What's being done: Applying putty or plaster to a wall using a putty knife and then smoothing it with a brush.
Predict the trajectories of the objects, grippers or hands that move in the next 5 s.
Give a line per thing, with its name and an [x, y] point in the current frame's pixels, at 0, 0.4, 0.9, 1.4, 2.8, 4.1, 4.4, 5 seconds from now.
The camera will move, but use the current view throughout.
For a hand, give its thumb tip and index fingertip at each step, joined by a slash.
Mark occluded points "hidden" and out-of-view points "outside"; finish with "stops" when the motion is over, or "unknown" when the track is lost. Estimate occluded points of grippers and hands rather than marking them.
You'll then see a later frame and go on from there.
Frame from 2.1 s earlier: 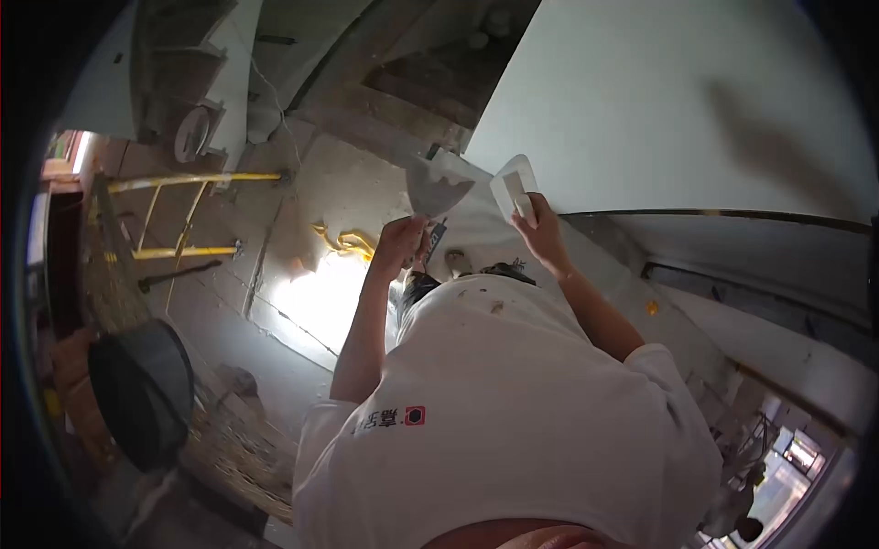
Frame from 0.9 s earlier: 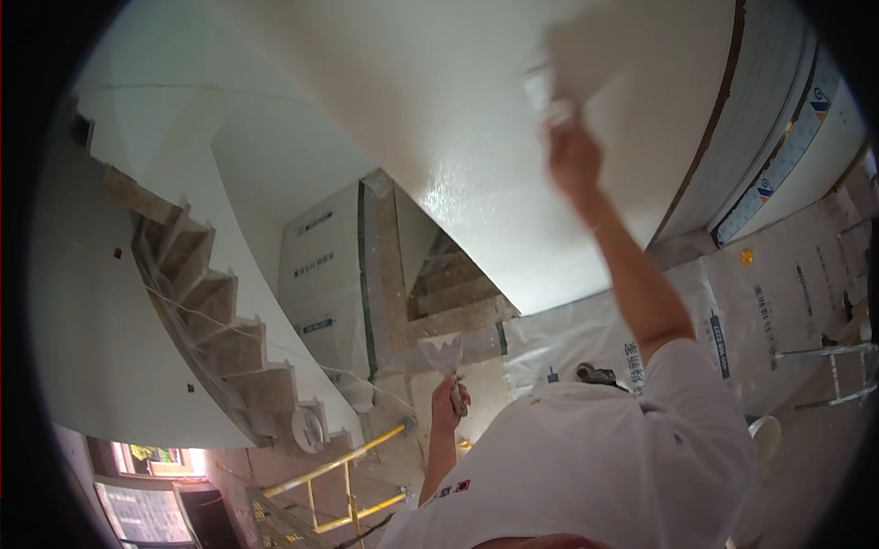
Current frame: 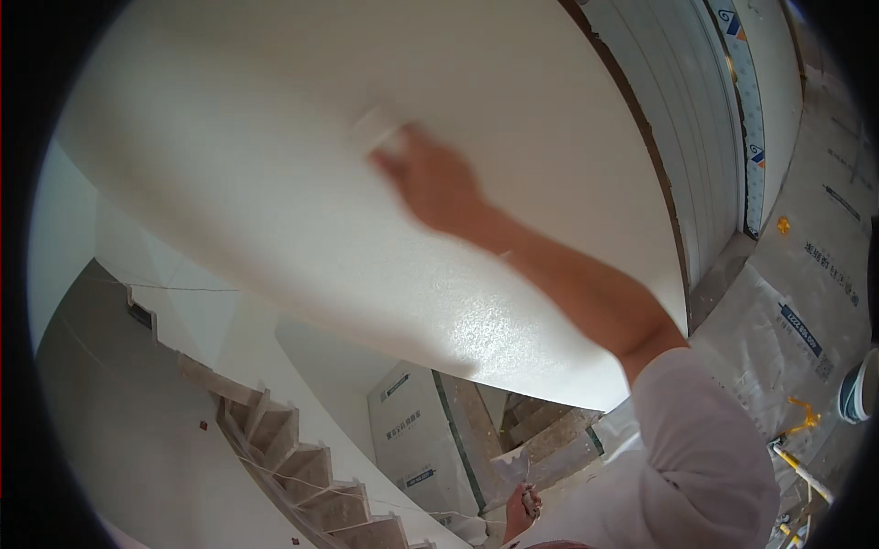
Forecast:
metal putty knife: [526, 475] [516, 481] [531, 469] [546, 458] [584, 513] [601, 436] [584, 452] [601, 447]
translucent white plastic trowel: [380, 135] [504, 113] outside [356, 226] [490, 283] [546, 325] [620, 236] [650, 209]
left hand: [520, 485]/[533, 488] [519, 481]/[530, 486] [528, 448]/[537, 452] [540, 449]/[549, 453] [595, 523]/[599, 527] [612, 441]/[614, 442] [604, 451]/[606, 452] [618, 449]/[620, 450]
right hand: [381, 159]/[403, 143] [508, 133]/[526, 122] outside [391, 241]/[367, 207] [504, 308]/[500, 285] [536, 331]/[534, 316] [605, 247]/[600, 240] [654, 219]/[648, 213]

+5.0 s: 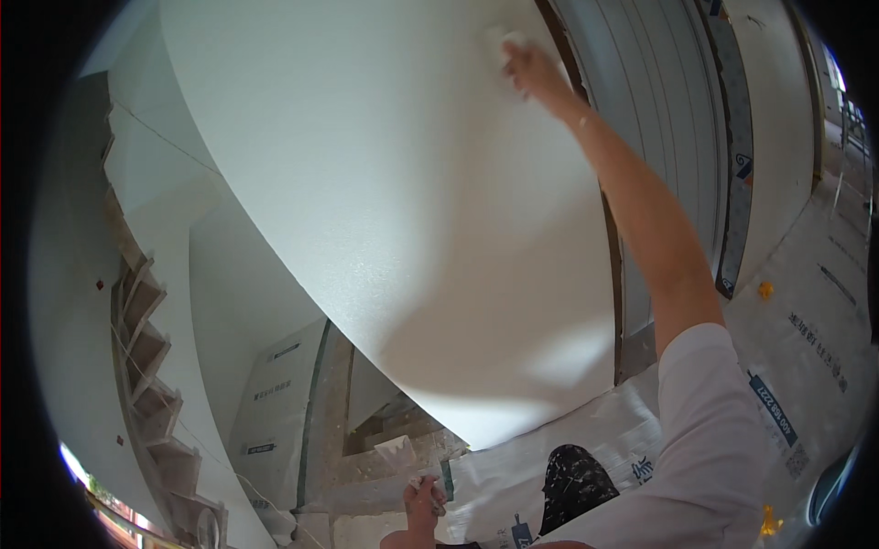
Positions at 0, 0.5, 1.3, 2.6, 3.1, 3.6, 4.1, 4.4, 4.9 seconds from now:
metal putty knife: [402, 461] [416, 465] [397, 474] [391, 481] [393, 478] [398, 475] [407, 472] stops
translucent white plastic trowel: [505, 54] [511, 134] [381, 7] [396, 282] [447, 178] [562, 158] [566, 152] [550, 192] [570, 219]
right hand: [507, 58]/[513, 72] [521, 123]/[534, 127] outside [397, 304]/[403, 288] [433, 200]/[447, 182] [549, 172]/[551, 167] [565, 153]/[577, 151] [541, 207]/[552, 200] [564, 234]/[574, 229]

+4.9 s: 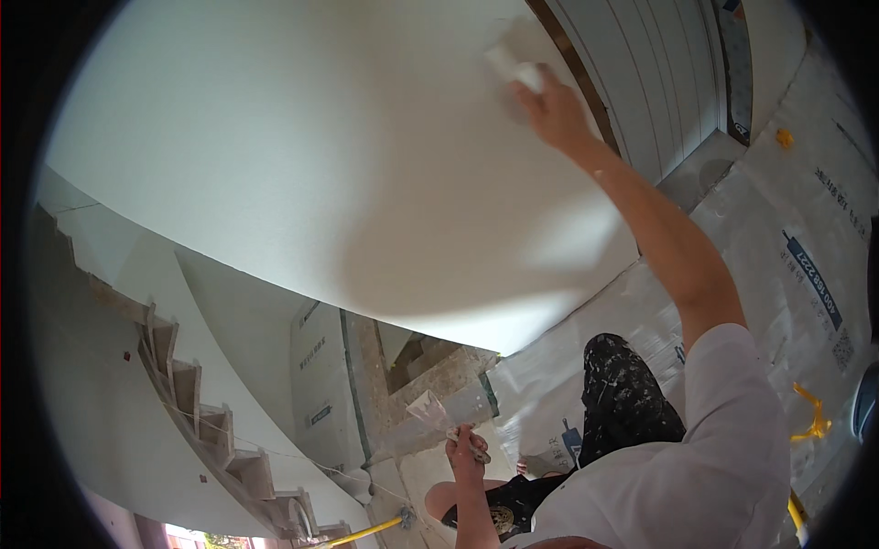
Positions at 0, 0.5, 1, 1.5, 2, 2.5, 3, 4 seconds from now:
metal putty knife: [434, 417] [437, 415] [426, 412] [425, 407] [461, 347] [491, 343] [486, 355] [483, 307]
translucent white plastic trowel: [518, 73] [493, 136] [455, 230] [411, 275] [545, 307] [509, 349] [542, 334] [559, 313]
left hand: [464, 426]/[470, 427] [463, 428]/[467, 430] [458, 422]/[464, 422] [456, 415]/[462, 416] [461, 373]/[465, 371] [479, 354]/[466, 348] [462, 366]/[458, 361] [474, 333]/[478, 332]
right hand: [515, 93]/[529, 84] [499, 166]/[509, 147] [470, 244]/[470, 222] [424, 294]/[426, 273] [545, 302]/[546, 300] [512, 335]/[498, 331] [535, 324]/[523, 329] [563, 306]/[544, 312]

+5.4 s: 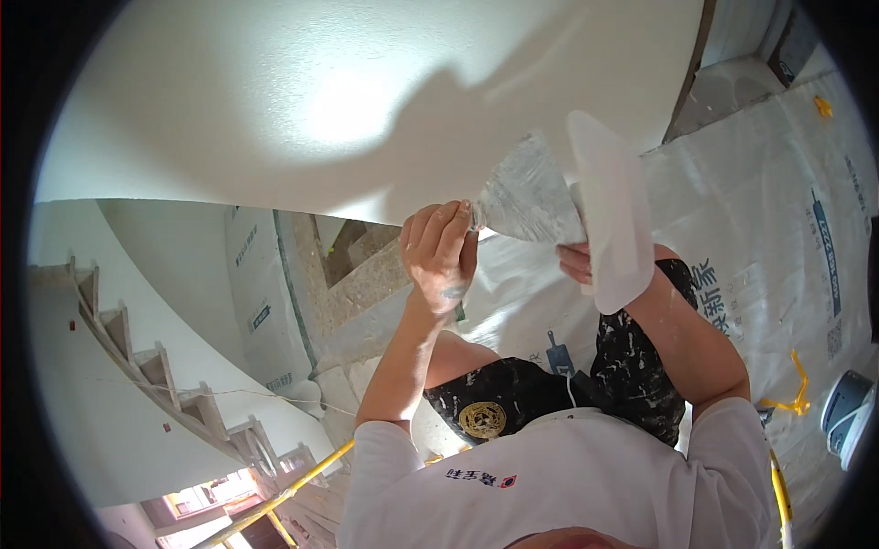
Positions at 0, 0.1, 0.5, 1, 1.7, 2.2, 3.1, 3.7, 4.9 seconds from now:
metal putty knife: [519, 200] [497, 193] [453, 126] [456, 122] [454, 123] [456, 123] [492, 233] [447, 247] [475, 289]
translucent white plastic trowel: [610, 213] [622, 203] [631, 195] [632, 195] [631, 195] [631, 197] [598, 263] [594, 252] [587, 246]
left hand: [472, 221]/[470, 210] [459, 219]/[456, 207] [436, 185]/[437, 178] [440, 180]/[443, 175] [438, 179]/[440, 176] [441, 179]/[443, 175] [445, 267]/[436, 249] [423, 283]/[417, 271] [447, 328]/[470, 334]
right hand: [600, 198]/[566, 212] [618, 193]/[583, 202] [635, 189]/[597, 195] [638, 191]/[597, 193] [641, 192]/[598, 195] [637, 191]/[597, 195] [598, 222]/[549, 226] [601, 222]/[568, 212] [560, 235]/[560, 232]

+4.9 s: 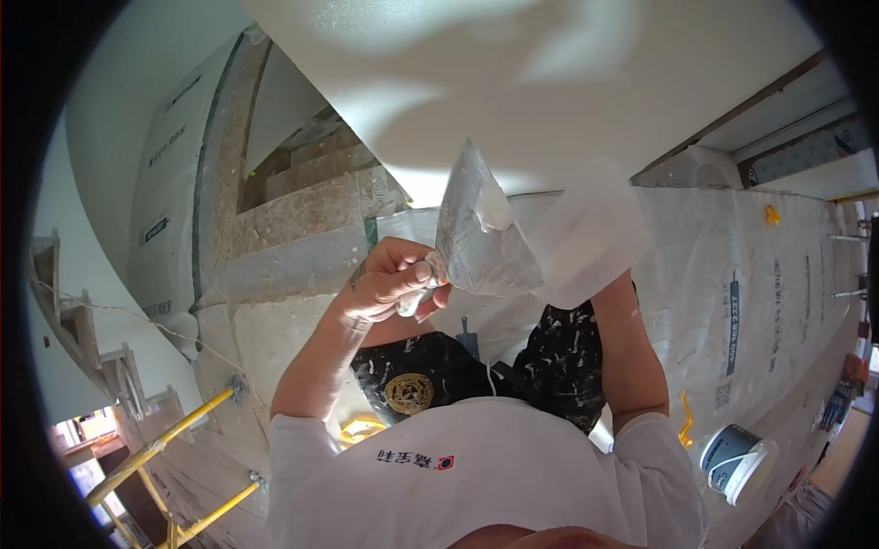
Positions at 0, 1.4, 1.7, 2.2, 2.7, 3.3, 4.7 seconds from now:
metal putty knife: [474, 240] [291, 218] [278, 201] [285, 237] [265, 287] [245, 339] [283, 195]
translucent white plastic trowel: [588, 236] [586, 92] [459, 119] [487, 149] [515, 179] [570, 186] [607, 185]
left hand: [432, 274]/[448, 290] [301, 266]/[336, 253] [282, 244]/[320, 221] [287, 299]/[332, 260] [273, 352]/[328, 297] [276, 382]/[321, 340] [283, 222]/[303, 205]
right hand: [566, 218]/[565, 216] [560, 99]/[576, 77] [466, 144]/[481, 118] [478, 179]/[489, 152] [500, 200]/[506, 182] [561, 203]/[566, 190] [608, 182]/[597, 187]

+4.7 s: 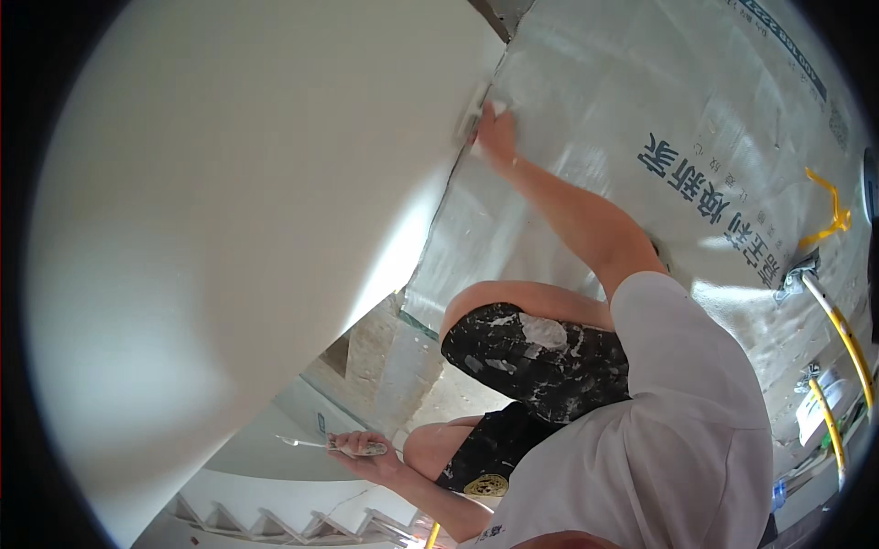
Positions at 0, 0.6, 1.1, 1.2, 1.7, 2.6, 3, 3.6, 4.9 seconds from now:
metal putty knife: [316, 445] [316, 423] [317, 425] [318, 428] [320, 436] [323, 473] [318, 485] [324, 501] [326, 471]
translucent white plastic trowel: [483, 113] [421, 122] [448, 75] [451, 43] [428, 83] [439, 180] [441, 202] [344, 172] [323, 69]
left hand: [329, 452]/[327, 437] [328, 435]/[329, 421] [331, 434]/[332, 421] [333, 437]/[334, 424] [335, 444]/[335, 430] [344, 479]/[339, 462] [346, 491]/[339, 473] [350, 504]/[343, 488] [344, 473]/[340, 459]
right hand: [478, 114]/[481, 124] [431, 123]/[437, 100] [448, 81]/[459, 61] [441, 64]/[454, 44] [418, 110]/[426, 90] [447, 205]/[431, 185] [455, 216]/[438, 201] [366, 220]/[349, 189] [330, 103]/[328, 73]

